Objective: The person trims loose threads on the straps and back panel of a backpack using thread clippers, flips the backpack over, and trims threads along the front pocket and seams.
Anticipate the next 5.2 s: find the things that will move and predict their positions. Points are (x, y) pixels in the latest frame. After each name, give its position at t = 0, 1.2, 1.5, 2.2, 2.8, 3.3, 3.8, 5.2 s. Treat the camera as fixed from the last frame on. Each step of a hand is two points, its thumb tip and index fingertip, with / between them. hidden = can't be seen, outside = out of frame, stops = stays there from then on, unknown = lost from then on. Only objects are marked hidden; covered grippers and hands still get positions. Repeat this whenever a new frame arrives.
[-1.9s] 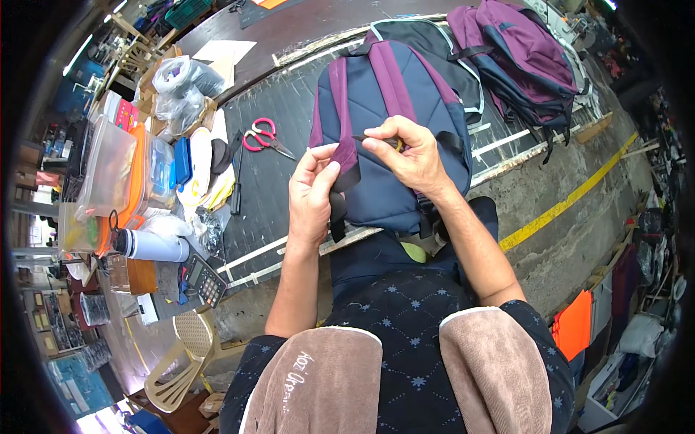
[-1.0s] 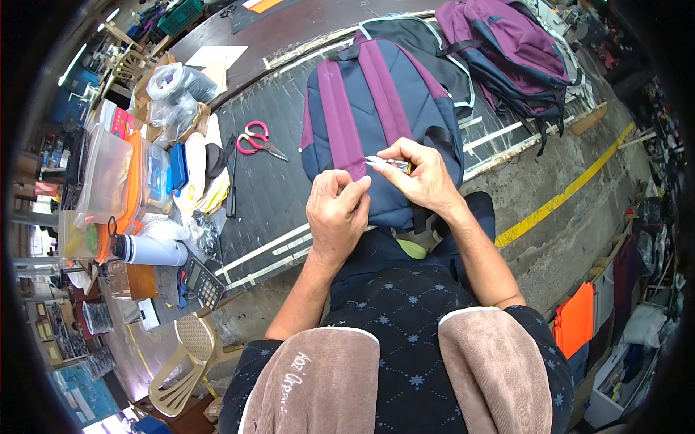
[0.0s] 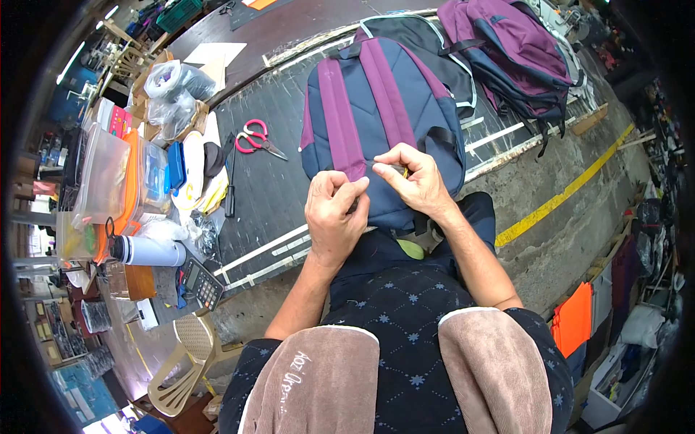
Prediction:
small thread clippers: (391, 166) (389, 166) (390, 164) (356, 166) (399, 147) hidden hidden hidden
left hand: (359, 191)/(362, 180) (356, 194)/(358, 185) (336, 181)/(331, 172) (331, 184)/(311, 156) (266, 168)/(256, 135) (308, 182)/(300, 158) (306, 182)/(317, 185) (349, 207)/(337, 191)
right hand: (377, 169)/(380, 162) (377, 170)/(382, 164) (376, 168)/(377, 156) (343, 170)/(350, 160) (377, 150)/(385, 137) (373, 196)/(380, 210) (352, 215)/(348, 206) (402, 188)/(394, 177)

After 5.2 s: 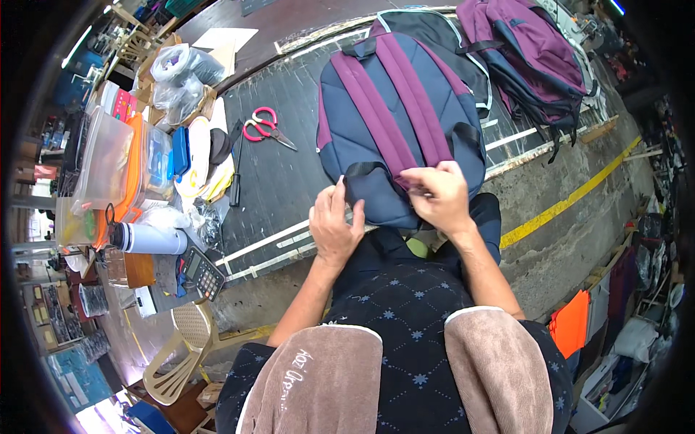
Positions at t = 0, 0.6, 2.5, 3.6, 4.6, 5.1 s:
purple and navy backpack: (400, 128) (403, 129) (400, 134) (400, 130) (436, 87) (450, 105)
small thread clippers: hidden (502, 181) hidden hidden (491, 181) (550, 185)
left hand: (358, 202)/(347, 186) (414, 212)/(409, 167) (372, 307)/(369, 294) (357, 229)/(346, 208) (452, 193)/(389, 114) (464, 197)/(480, 148)
right hand: (414, 186)/(407, 175) (489, 170)/(496, 161) (473, 196)/(467, 206) (443, 194)/(446, 191) (471, 167)/(466, 156) (521, 167)/(541, 142)

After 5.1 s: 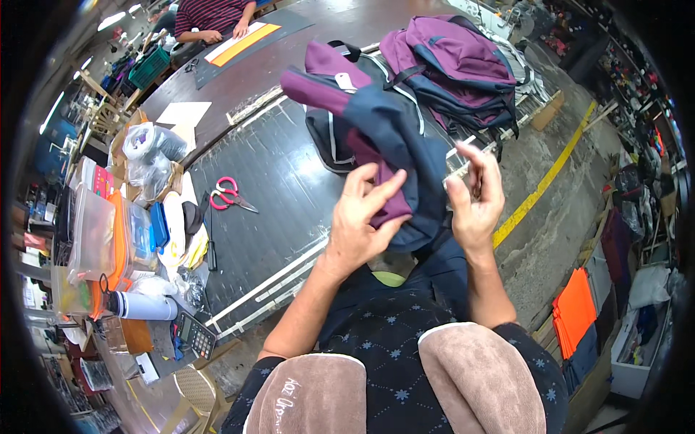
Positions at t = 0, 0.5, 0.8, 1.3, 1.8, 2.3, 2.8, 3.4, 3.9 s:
purple and navy backpack: (380, 141) (389, 126) (347, 149) (350, 178) (347, 203) (347, 201) (345, 207) (346, 207) (350, 205)
small thread clippers: (475, 184) (453, 163) (425, 182) (406, 179) (410, 227) (409, 222) (402, 202) (404, 200) (408, 191)
left hand: (402, 221)/(401, 173) (392, 209)/(384, 177) (409, 253)/(425, 229) (349, 191)/(352, 157) (359, 238)/(366, 226) (374, 213)/(370, 211) (264, 211)/(265, 212) (298, 220)/(304, 213) (293, 211)/(293, 207)
right hand: (440, 178)/(457, 149) (430, 143)/(437, 132) (411, 172)/(424, 152) (395, 183)/(394, 150) (394, 227)/(393, 219) (391, 223)/(394, 207) (383, 200)/(400, 200) (397, 203)/(387, 193) (383, 199)/(385, 188)

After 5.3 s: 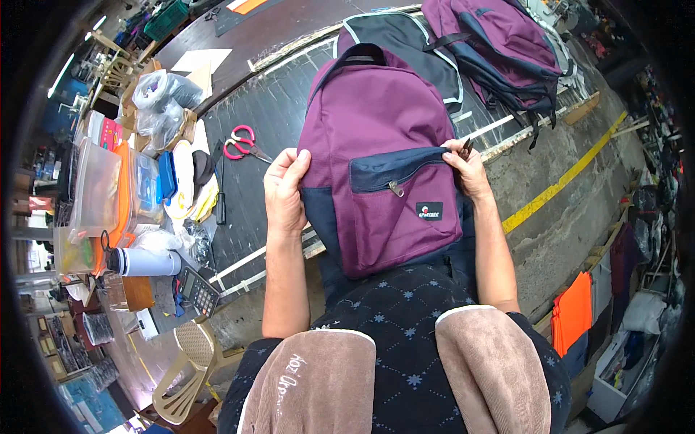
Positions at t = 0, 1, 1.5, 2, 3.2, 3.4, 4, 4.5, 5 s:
purple and navy backpack: (382, 163) (377, 168) (381, 171) (370, 130) (370, 139) stops
small thread clippers: (466, 150) (459, 163) (465, 218) hidden (432, 188) (445, 182) (440, 185) (434, 182) (429, 183)
left hand: (302, 153)/(304, 160) (293, 168)/(279, 160) (322, 230)/(314, 245) (283, 152)/(279, 162) (342, 175)/(345, 169) (272, 191)/(270, 182) (331, 179)/(321, 178) (303, 169)/(314, 176) (339, 197)/(323, 196)
right hand: (442, 155)/(439, 147) (440, 158)/(441, 146) (450, 207)/(459, 215) (430, 124)/(435, 129) (406, 182)/(415, 168) (417, 174)/(424, 170) (415, 179)/(423, 173) (408, 177)/(419, 174) (405, 178)/(416, 175)

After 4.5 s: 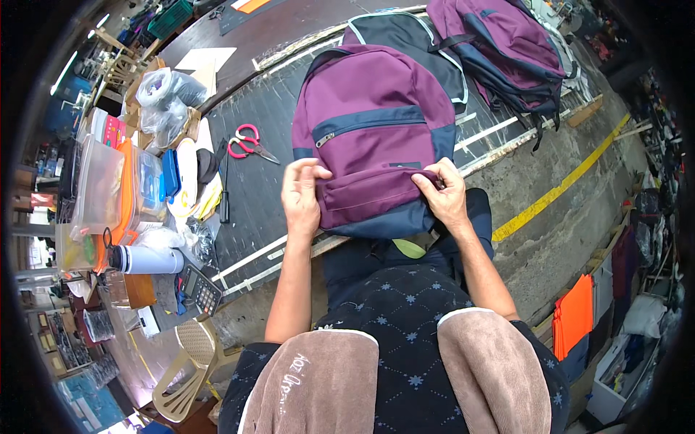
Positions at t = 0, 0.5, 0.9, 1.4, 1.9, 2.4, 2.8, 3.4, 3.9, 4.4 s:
purple and navy backpack: (374, 141) (372, 141) (374, 139) (373, 139) (372, 139) (373, 144) (368, 154) (316, 187) (323, 190) (338, 202)
small thread clippers: (438, 182) (433, 184) (431, 183) (435, 185) (436, 187) (433, 192) (430, 196) (427, 201) (414, 222) (462, 148)
left hand: (308, 168)/(318, 175) (343, 197)/(326, 195) (346, 194)/(330, 186) (345, 194)/(336, 192) (336, 194)/(315, 196) (332, 202)/(322, 196) (317, 219)/(311, 204) (466, 387)/(425, 373) (386, 243)/(372, 228) (389, 262)/(383, 263)
right hand: (412, 177)/(423, 175) (409, 179)/(420, 176) (409, 177)/(418, 175) (410, 181)/(420, 175) (409, 187)/(422, 174) (405, 195)/(420, 192) (458, 150)/(454, 149) (413, 199)/(401, 186) (389, 239)/(395, 227) (428, 156)/(428, 153)

